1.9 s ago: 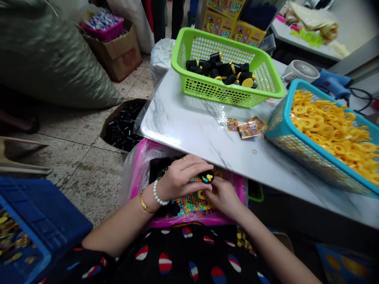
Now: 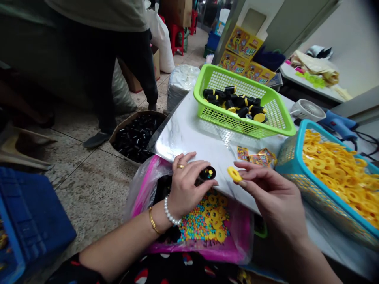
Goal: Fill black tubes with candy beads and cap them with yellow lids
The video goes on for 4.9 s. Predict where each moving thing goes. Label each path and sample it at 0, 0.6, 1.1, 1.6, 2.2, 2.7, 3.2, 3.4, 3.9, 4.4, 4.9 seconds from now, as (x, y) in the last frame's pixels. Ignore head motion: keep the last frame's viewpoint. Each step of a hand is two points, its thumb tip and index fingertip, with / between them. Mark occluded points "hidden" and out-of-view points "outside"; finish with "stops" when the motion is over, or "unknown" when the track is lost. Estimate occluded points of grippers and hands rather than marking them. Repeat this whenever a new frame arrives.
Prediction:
yellow lid: (235, 175) (213, 174) (217, 173) (214, 172) (217, 173) (212, 170) (213, 172) (214, 172) hidden hidden hidden
left hand: (217, 181)/(211, 163) (218, 180)/(214, 167) (216, 178)/(216, 167) (218, 179)/(219, 164) (219, 175)/(223, 166) (219, 181)/(221, 166) (215, 180)/(220, 175) (212, 184)/(215, 166) (205, 176)/(207, 178) (197, 173)/(205, 177) (197, 180)/(205, 179)
right hand: (239, 184)/(242, 180) (217, 175)/(218, 170) (218, 171)/(222, 172) (215, 171)/(221, 171) (229, 170)/(224, 170) (210, 171)/(219, 168) (213, 179)/(211, 172) (217, 170)/(214, 164) (216, 212)/(213, 211) (195, 196)/(193, 187) (187, 186)/(184, 186)

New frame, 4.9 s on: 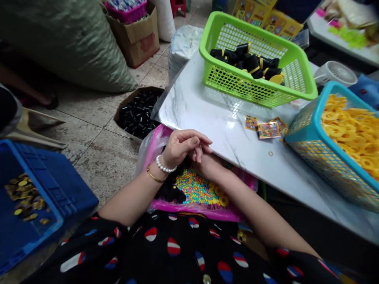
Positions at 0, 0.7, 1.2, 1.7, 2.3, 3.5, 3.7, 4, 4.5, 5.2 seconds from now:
black tube: hidden hidden (214, 178) (220, 158) (209, 136) (208, 139) stops
left hand: (201, 140)/(209, 143) (207, 144)/(212, 147) (217, 168)/(222, 161) (223, 167)/(228, 155) (212, 143)/(211, 129) (214, 144)/(218, 134) (214, 144)/(220, 131) (211, 144)/(220, 130) (216, 133)/(220, 135) (220, 146)/(220, 130)
right hand: (191, 155)/(187, 156) (203, 174)/(199, 174) (216, 183)/(215, 173) (224, 182)/(223, 173) (214, 176)/(211, 173) (213, 130)/(218, 134) (216, 131)/(218, 134) (215, 136)/(220, 135) (217, 137)/(217, 136) (216, 133)/(222, 133)

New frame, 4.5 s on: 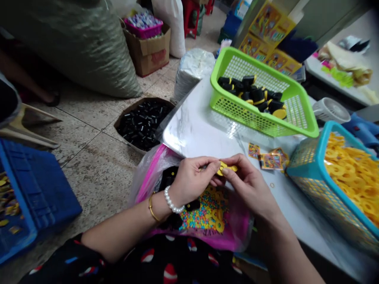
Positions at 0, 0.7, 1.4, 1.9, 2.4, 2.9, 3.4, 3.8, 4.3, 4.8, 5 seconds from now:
black tube: (212, 168) (211, 168) (258, 116) hidden hidden hidden hidden hidden hidden hidden hidden
yellow lid: (221, 168) (218, 167) (268, 111) hidden hidden hidden hidden hidden hidden hidden hidden
black tube: hidden hidden hidden hidden (204, 217) (229, 180) (223, 167) (221, 161) (223, 167) stops
yellow lid: hidden hidden hidden hidden hidden hidden hidden hidden hidden (245, 186) (231, 167)
left hand: (222, 166)/(225, 166) (224, 178)/(225, 162) (217, 177)/(218, 156) (213, 169)/(210, 180) (216, 178)/(215, 183) (228, 185)/(236, 174) (224, 173)/(226, 162) (225, 170)/(227, 156) (226, 176)/(227, 162) stops
right hand: (223, 169)/(221, 167) (223, 167)/(227, 164) (254, 119)/(264, 112) (194, 214)/(191, 206) (204, 224)/(201, 212) (239, 185)/(238, 176) (248, 159)/(250, 150) (250, 197)/(246, 187) (200, 196)/(198, 190) (243, 194)/(235, 178) (234, 172)/(227, 156)

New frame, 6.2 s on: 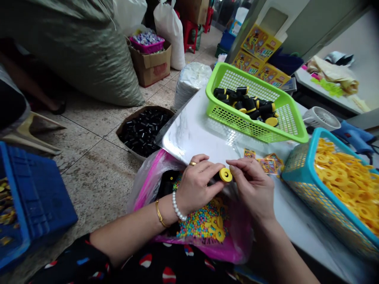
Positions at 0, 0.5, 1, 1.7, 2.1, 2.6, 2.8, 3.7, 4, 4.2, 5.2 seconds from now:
yellow lid: (226, 174) (226, 174) (223, 175) (222, 175) (222, 175) (216, 179) (213, 184) (223, 176) (221, 176) (222, 176) hidden
left hand: (226, 180)/(226, 169) (226, 179)/(226, 167) (225, 177)/(224, 169) (223, 178)/(217, 176) (221, 179)/(220, 165) (224, 182)/(223, 168) (222, 182)/(220, 176) (226, 181)/(221, 173) (224, 182)/(219, 175) (223, 181)/(219, 173) (221, 177)/(228, 167)
right hand: (233, 167)/(229, 163) (227, 172)/(226, 168) (223, 169)/(225, 170) (220, 179)/(222, 172) (221, 179)/(222, 166) (228, 170)/(224, 169) (222, 176)/(218, 166) (227, 172)/(229, 172) (221, 172)/(229, 175) (231, 168)/(226, 165) (336, 182)/(335, 174)

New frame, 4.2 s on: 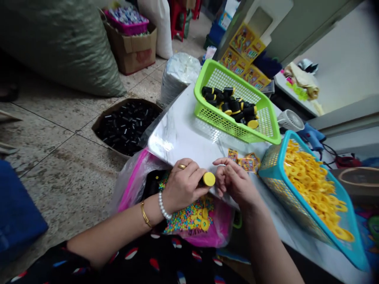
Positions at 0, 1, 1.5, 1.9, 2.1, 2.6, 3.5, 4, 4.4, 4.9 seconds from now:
black tube: hidden hidden hidden hidden hidden (190, 228) (186, 212) (185, 220) (191, 216) (192, 220)
pink tray of candy beads: (176, 200) (176, 200) (176, 200) (176, 200) (176, 200) (178, 216) (180, 209) stops
left hand: (209, 184)/(206, 176) (208, 180)/(215, 171) (186, 201)/(183, 207) (193, 198)/(190, 197) (179, 195)/(187, 188) (194, 241)/(197, 224) (192, 218)/(192, 204) (187, 219)/(191, 218) (191, 219)/(194, 213) (187, 220)/(190, 218)
right hand: (217, 173)/(212, 169) (298, 180)/(298, 173) (288, 165)/(283, 170) unknown

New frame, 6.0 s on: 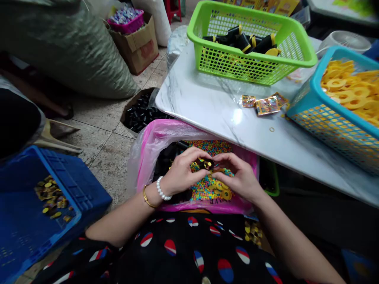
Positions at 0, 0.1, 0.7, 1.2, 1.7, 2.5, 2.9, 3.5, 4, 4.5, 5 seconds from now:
black tube: (205, 163) (198, 156) (197, 156) (201, 161) (202, 162) (201, 173) (201, 168) (203, 175) (208, 144) (203, 118) (204, 119)
yellow lid: hidden hidden (215, 161) (210, 160) (209, 161) (204, 172) (204, 167) (206, 173) (217, 144) (211, 116) (208, 115)
left hand: (207, 170)/(211, 160) (201, 163)/(204, 153) (202, 162)/(206, 151) (205, 166)/(211, 156) (205, 168)/(213, 155) (201, 162)/(207, 156) (201, 154)/(206, 162) (202, 159)/(207, 163) (213, 157)/(221, 118) (204, 122)/(207, 109) (208, 119)/(207, 111)
right hand: (214, 172)/(215, 161) (218, 164)/(217, 161) (220, 162)/(210, 152) (211, 162)/(208, 156) (210, 169)/(211, 164) (204, 179)/(204, 168) (203, 175)/(205, 166) (206, 181)/(206, 170) (221, 155)/(217, 137) (210, 114)/(211, 114) (202, 111)/(210, 116)

